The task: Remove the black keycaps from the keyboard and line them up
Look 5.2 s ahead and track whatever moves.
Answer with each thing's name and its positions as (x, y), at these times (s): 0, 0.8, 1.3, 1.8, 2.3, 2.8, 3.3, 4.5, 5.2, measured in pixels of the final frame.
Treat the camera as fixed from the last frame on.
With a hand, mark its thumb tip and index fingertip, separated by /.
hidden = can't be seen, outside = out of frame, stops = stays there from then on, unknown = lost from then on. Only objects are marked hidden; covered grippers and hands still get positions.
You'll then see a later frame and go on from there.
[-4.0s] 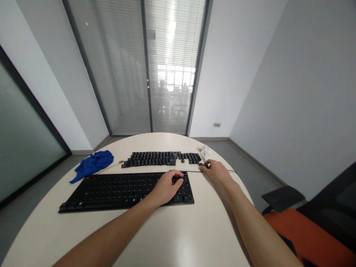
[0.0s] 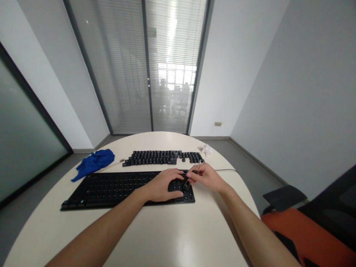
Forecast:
wire keycap puller with black handle: (190, 178) (189, 170) (188, 170) (188, 170) (191, 165) (189, 169) (197, 166) (205, 162) (195, 168)
small black keycap: (186, 189) (180, 176) (179, 176) (180, 177) (179, 174) (179, 172) (186, 167) (199, 163) (199, 163)
left hand: (181, 196)/(185, 180) (179, 183)/(180, 173) (177, 183)/(181, 177) (180, 183)/(183, 183) (178, 177)/(179, 173) (177, 175)/(179, 170) (178, 176)/(179, 169) (178, 178)/(180, 172) (171, 183)/(181, 176)
right hand: (187, 175)/(188, 181) (184, 172)/(184, 177) (182, 172)/(185, 178) (181, 172)/(185, 178) (188, 163)/(187, 167) (182, 175)/(180, 170) (189, 168)/(188, 165) (202, 166)/(202, 163) (194, 161)/(189, 171)

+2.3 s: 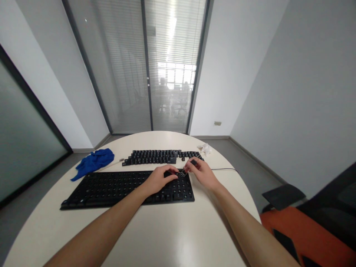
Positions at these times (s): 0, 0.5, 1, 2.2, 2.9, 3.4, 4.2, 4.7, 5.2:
wire keycap puller with black handle: (191, 165) (189, 168) (197, 165) (205, 161) (195, 167) (185, 181) (187, 180) (189, 180) (189, 212)
small black keycap: (179, 173) (179, 171) (186, 166) (199, 162) stops
left hand: (177, 176)/(179, 173) (177, 174)/(179, 169) (178, 175)/(178, 168) (178, 178)/(180, 171) (170, 182)/(180, 175) (170, 186)/(179, 180) (173, 204)/(180, 180) stops
right hand: (187, 163)/(187, 166) (182, 174)/(179, 169) (189, 168)/(187, 165) (202, 165)/(202, 163) (193, 160)/(189, 170) (179, 179)/(182, 180) (182, 177)/(181, 178) (186, 171)/(182, 179) (184, 180)/(186, 181)

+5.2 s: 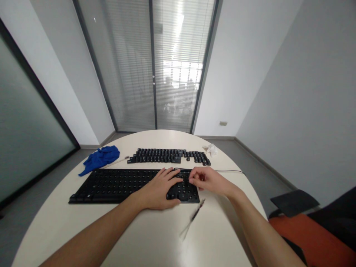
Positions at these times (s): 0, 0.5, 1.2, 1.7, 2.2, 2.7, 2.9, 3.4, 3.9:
wire keycap puller with black handle: (195, 214) (202, 230) (199, 220) (196, 185) (195, 182) (187, 180) (183, 179) (196, 183) (199, 187)
left hand: (178, 203)/(184, 181) (178, 203)/(184, 181) (178, 203)/(184, 181) (178, 204)/(184, 182) (180, 199)/(184, 182) (178, 186)/(179, 188) (178, 184)/(179, 186) (180, 203)/(182, 189) (179, 202)/(180, 192)
right hand: (190, 181)/(192, 183) (205, 247)/(194, 228) (202, 228)/(199, 218) (197, 189)/(193, 187) (198, 186)/(195, 183) (190, 185)/(187, 170) (186, 177)/(181, 172) (197, 184)/(190, 180) (202, 191)/(191, 184)

